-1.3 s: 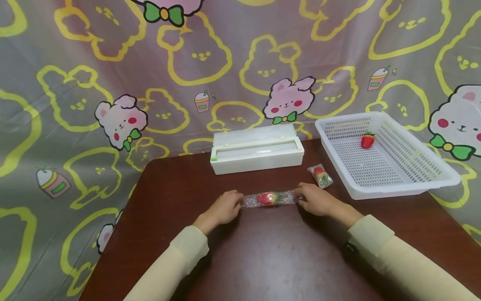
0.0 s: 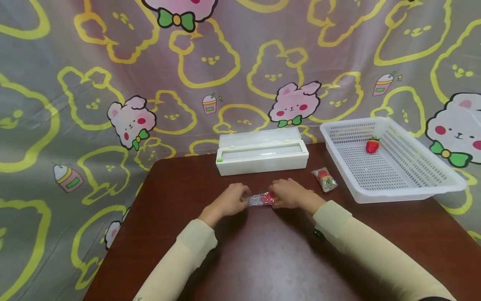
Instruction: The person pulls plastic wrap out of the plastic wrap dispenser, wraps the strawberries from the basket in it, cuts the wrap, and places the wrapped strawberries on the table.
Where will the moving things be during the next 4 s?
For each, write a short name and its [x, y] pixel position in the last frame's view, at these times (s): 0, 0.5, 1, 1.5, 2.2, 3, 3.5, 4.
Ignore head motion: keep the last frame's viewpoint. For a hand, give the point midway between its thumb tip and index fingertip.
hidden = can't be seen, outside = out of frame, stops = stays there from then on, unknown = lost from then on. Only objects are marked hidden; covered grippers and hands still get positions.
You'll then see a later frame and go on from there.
left hand: [248, 198] [256, 197] [263, 192] [264, 191] [265, 196] [259, 195] [262, 195] [265, 192]

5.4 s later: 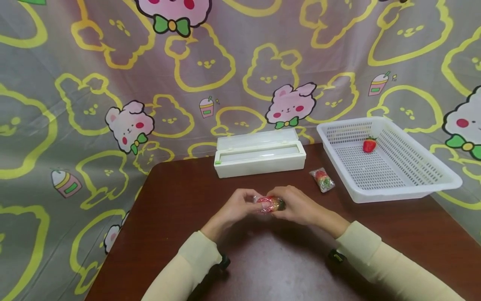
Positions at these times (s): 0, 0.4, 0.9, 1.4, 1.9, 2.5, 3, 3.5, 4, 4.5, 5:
plastic-wrapped strawberry: [271, 204] [270, 203] [272, 200] [275, 197] [283, 191] [306, 185] [318, 184] [320, 184] [322, 187] [320, 186] hidden
green slide cutter: [217, 162] [217, 162] [217, 162] [217, 162] [217, 162] [220, 163] [222, 164] [246, 161] [284, 156] [301, 155] [300, 153]
left hand: [267, 205] [268, 203] [270, 200] [263, 197] [252, 184] [222, 168] [224, 168] [245, 165] [282, 160] [299, 158] [270, 160]
right hand: [268, 207] [268, 206] [271, 202] [277, 198] [285, 194] [311, 190] [321, 187] [323, 185] stops

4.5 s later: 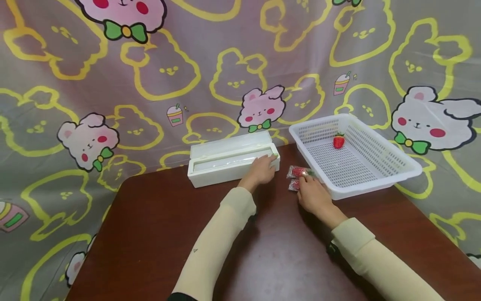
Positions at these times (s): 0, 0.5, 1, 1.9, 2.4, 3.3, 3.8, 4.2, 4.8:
left hand: [273, 159] [245, 164] [209, 173] [203, 170] [203, 163] [201, 160] [203, 163] [201, 163] [197, 162]

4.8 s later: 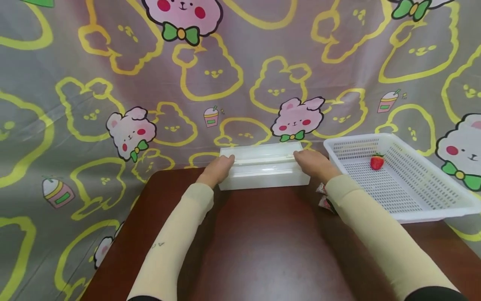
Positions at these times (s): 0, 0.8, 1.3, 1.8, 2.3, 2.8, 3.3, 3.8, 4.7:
clear plastic wrap sheet: [264, 165] [265, 162] [266, 169] [271, 184] [273, 214] [272, 225] [272, 228] [272, 225] [272, 219]
left hand: [228, 165] [220, 167] [215, 176] [215, 207] [218, 252] [227, 279] [227, 283] [242, 256] [257, 206]
right hand: [298, 160] [312, 161] [330, 166] [345, 205] [342, 248] [330, 266] [335, 279] [312, 243] [288, 200]

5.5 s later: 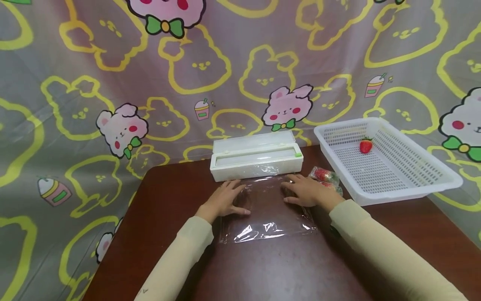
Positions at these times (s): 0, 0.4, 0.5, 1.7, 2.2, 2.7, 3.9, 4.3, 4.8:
red strawberry: [365, 146] [365, 146] [365, 146] [365, 146] [371, 149] [375, 151] [274, 193] [267, 196] [264, 205]
left hand: [248, 199] [245, 206] [245, 206] [245, 207] [245, 207] [245, 207] [271, 195] [268, 201] [264, 208]

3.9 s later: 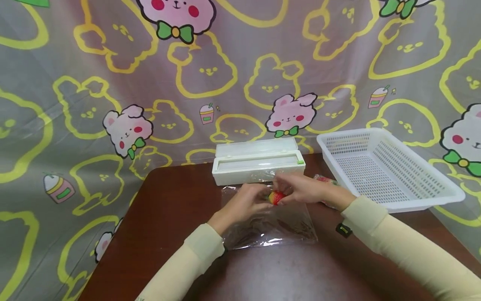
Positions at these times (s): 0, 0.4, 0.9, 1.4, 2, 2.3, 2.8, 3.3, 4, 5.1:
clear plastic wrap sheet: [268, 217] [268, 217] [268, 217] [268, 217] [268, 217] [265, 207] [266, 206] [265, 203] stops
red strawberry: [276, 198] [269, 201] [266, 210] [264, 214] stops
left hand: [273, 200] [269, 206] [265, 214] [263, 218] [239, 231] [228, 245] [224, 243] [222, 231] [225, 208] [235, 208]
right hand: [277, 196] [270, 203] [266, 213] [262, 217] [303, 225] [313, 238] [316, 234] [315, 222] [308, 204] [291, 206]

